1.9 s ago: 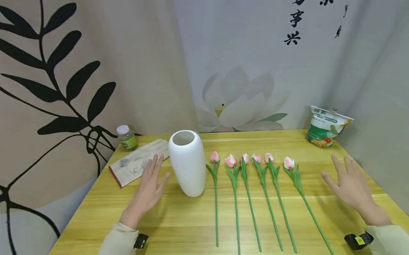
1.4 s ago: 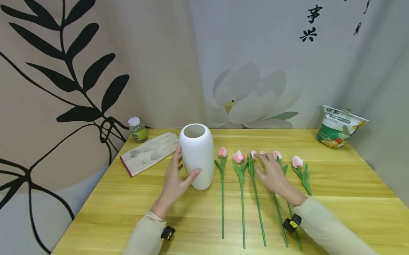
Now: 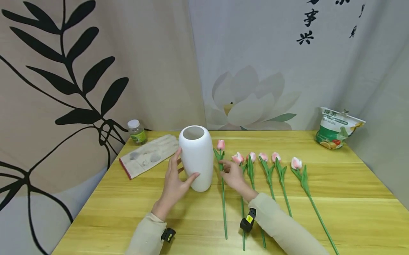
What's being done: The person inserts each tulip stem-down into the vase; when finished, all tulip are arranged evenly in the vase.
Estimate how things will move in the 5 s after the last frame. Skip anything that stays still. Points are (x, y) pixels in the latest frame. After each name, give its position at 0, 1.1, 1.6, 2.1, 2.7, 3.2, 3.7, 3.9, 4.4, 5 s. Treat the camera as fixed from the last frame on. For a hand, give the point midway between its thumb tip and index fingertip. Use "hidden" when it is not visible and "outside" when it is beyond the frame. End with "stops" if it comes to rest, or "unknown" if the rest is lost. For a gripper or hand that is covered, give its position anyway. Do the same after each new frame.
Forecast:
pink tulip: (222, 170) (230, 91) (244, 60) (202, 103) (187, 122) (184, 120) stops
pink tulip: (242, 186) (242, 186) (242, 186) (242, 186) (242, 186) (242, 186) (242, 186) (238, 184) (232, 179) (237, 129)
right hand: (216, 167) (223, 90) (238, 61) (197, 110) (191, 134) (219, 144) (235, 179) (232, 179) (226, 173) (232, 126)

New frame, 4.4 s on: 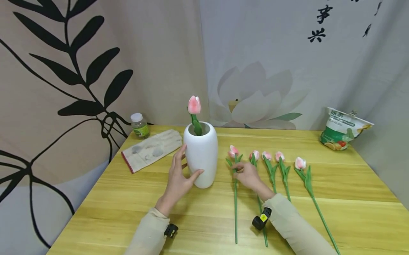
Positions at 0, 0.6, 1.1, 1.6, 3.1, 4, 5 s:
pink tulip: (236, 177) (244, 127) (260, 67) (239, 71) (193, 125) stops
pink tulip: (257, 184) (257, 184) (257, 184) (257, 184) (257, 184) (257, 182) (257, 143)
right hand: (229, 171) (238, 124) (254, 66) (233, 69) (231, 134) (248, 176) (252, 141)

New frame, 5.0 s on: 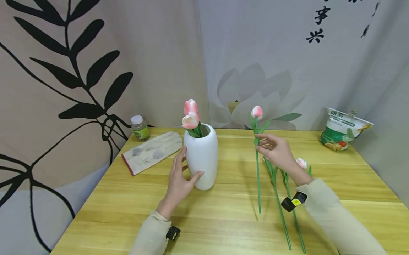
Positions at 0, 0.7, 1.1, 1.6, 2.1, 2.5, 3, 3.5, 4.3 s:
pink tulip: (257, 145) (292, 67) (261, 69) (219, 108) (205, 117) (203, 114) stops
right hand: (252, 142) (285, 68) (255, 70) (213, 110) (206, 128) (211, 129) (252, 147) (272, 170) (260, 178)

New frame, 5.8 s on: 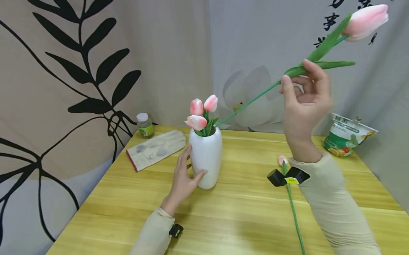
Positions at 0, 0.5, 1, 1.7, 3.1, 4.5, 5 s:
pink tulip: (293, 73) (226, 110) (206, 114) (210, 111) stops
pink tulip: (289, 188) (289, 188) (289, 188) (289, 188) (282, 186) (286, 72) (239, 94)
right hand: (288, 71) (220, 111) (205, 130) (227, 133) (272, 181) (281, 70) (233, 94)

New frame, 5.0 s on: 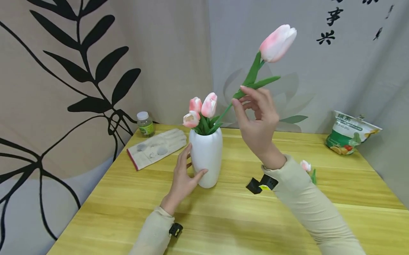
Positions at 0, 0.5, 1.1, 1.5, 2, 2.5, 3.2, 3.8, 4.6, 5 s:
pink tulip: (240, 94) (224, 96) (207, 117) stops
pink tulip: (312, 178) (312, 178) (312, 178) (312, 178) (312, 178) (312, 178) (310, 188) (297, 141) (246, 80) (222, 75)
right hand: (233, 93) (216, 99) (205, 134) (215, 137) (268, 144) (312, 176) (304, 192) (294, 142) (239, 81) (217, 75)

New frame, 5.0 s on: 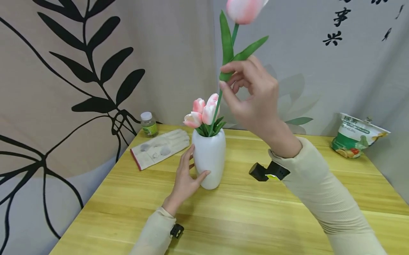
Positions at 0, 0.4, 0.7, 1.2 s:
pink tulip: (225, 76) (199, 108) (199, 126) (205, 127)
right hand: (219, 76) (194, 114) (195, 132) (202, 136)

